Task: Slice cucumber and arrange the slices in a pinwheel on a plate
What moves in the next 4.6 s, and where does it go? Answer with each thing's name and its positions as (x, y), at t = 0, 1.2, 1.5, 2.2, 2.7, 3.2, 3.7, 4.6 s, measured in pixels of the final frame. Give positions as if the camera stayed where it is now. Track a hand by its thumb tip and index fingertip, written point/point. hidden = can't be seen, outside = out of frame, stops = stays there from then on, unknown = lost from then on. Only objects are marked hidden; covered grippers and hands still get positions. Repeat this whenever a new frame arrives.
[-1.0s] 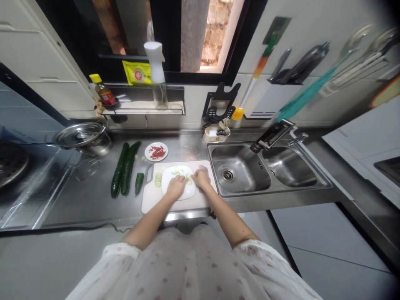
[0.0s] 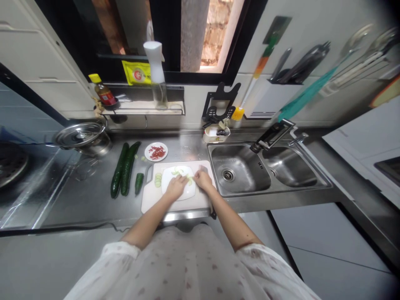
left hand: (183, 184)/(189, 180) (183, 185)/(188, 179) (182, 186)/(187, 180) (182, 187)/(186, 182) (176, 192)/(181, 187) (153, 190)/(154, 186) (157, 185)/(154, 184) (155, 185)/(156, 184)

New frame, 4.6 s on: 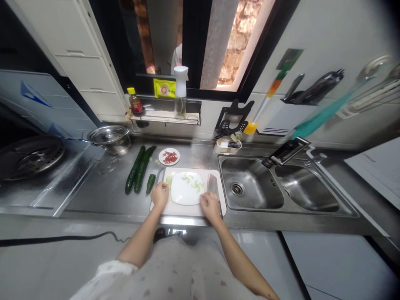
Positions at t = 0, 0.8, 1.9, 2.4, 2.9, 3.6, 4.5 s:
thin cucumber slice: (168, 183) (182, 186) (187, 180) (185, 180) (186, 180) (187, 187) (187, 193)
left hand: (165, 187)/(166, 186) (181, 183)/(178, 180) (185, 181)/(185, 179) (185, 183)/(184, 175) (186, 182)/(185, 174) (185, 189)/(186, 183) (183, 194)/(186, 190)
right hand: (203, 197)/(200, 198) (187, 185)/(185, 181) (188, 184)/(186, 185) (189, 184)/(187, 186) (189, 184)/(188, 187) (190, 192)/(188, 194) (190, 196)/(189, 198)

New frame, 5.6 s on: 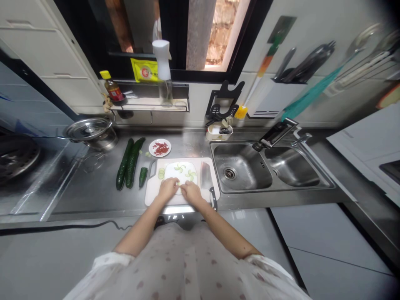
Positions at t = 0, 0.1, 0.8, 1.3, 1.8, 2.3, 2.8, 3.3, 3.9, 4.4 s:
thin cucumber slice: hidden hidden hidden hidden hidden hidden (161, 174) (161, 174) (162, 173) (172, 174)
left hand: (177, 185)/(179, 182) (177, 185)/(179, 182) (177, 186)/(179, 182) (177, 185)/(179, 182) (178, 185)/(179, 182) (177, 185)/(179, 183) (160, 178)/(160, 175) (161, 176)/(158, 175) (162, 174)/(160, 173) (170, 173)/(169, 170)
right hand: (183, 189)/(181, 189) (183, 189)/(181, 189) (182, 189)/(181, 190) (182, 189)/(181, 189) (182, 189)/(181, 189) (183, 188)/(182, 189) (186, 187)/(184, 186) (187, 187)/(185, 186) (187, 186)/(185, 185) (181, 175)/(179, 171)

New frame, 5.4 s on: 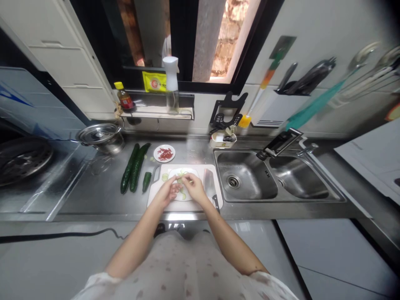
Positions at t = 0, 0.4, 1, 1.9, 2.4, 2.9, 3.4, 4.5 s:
thin cucumber slice: (179, 181) (180, 177) (179, 177) (181, 178) (181, 187) (182, 191) stops
left hand: (178, 176)/(181, 178) (180, 179)/(178, 173) (180, 179)/(177, 171) (180, 181)/(178, 176) (178, 191)/(178, 190) (177, 194)/(179, 192) (178, 194)/(179, 193) (179, 197)/(182, 196)
right hand: (183, 178)/(181, 178) (183, 180)/(182, 181) (182, 179)/(182, 182) (184, 181)/(183, 183) (186, 188)/(185, 189) (186, 190)/(185, 192) (186, 190)/(185, 191) (189, 190)/(187, 189)

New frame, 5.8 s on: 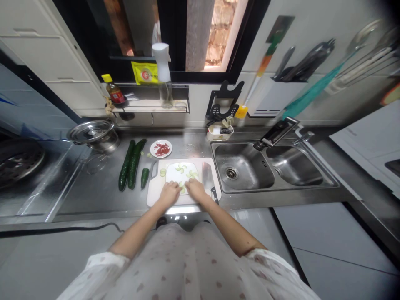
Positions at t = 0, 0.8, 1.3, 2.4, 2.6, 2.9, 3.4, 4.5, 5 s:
left hand: (178, 191)/(181, 191) (179, 191)/(181, 191) (178, 190)/(181, 191) (177, 190)/(182, 190) (177, 190)/(182, 190) (178, 190)/(182, 190) (161, 173)/(162, 170) stops
right hand: (187, 185)/(187, 187) (188, 185)/(188, 188) (186, 187)/(185, 189) (186, 195)/(184, 195) (186, 195)/(184, 195) (188, 193)/(185, 192) (189, 190)/(186, 190) stops

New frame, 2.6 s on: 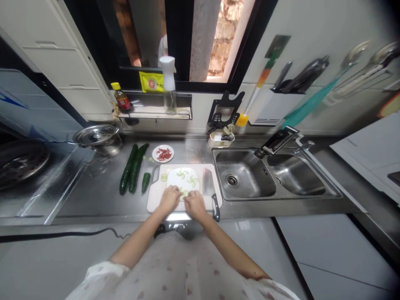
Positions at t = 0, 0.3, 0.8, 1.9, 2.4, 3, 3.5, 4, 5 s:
thin cucumber slice: (164, 178) (164, 178) (164, 178) (164, 173) (164, 174) (176, 175) (178, 178) (178, 177) (175, 171)
left hand: (178, 196)/(182, 196) (178, 196)/(182, 195) (162, 178)/(163, 175) (162, 176)/(161, 175) (164, 175)/(163, 172) (175, 175)/(172, 169) (176, 174)/(174, 172) (178, 175)/(179, 175) (177, 174)/(173, 166)
right hand: (186, 201)/(185, 200) (189, 198)/(185, 197) (190, 196)/(187, 195) (191, 194)/(187, 194) (191, 195)/(187, 194) (184, 175)/(181, 171) (183, 176)/(179, 177) (182, 178)/(177, 177) (180, 176)/(178, 179)

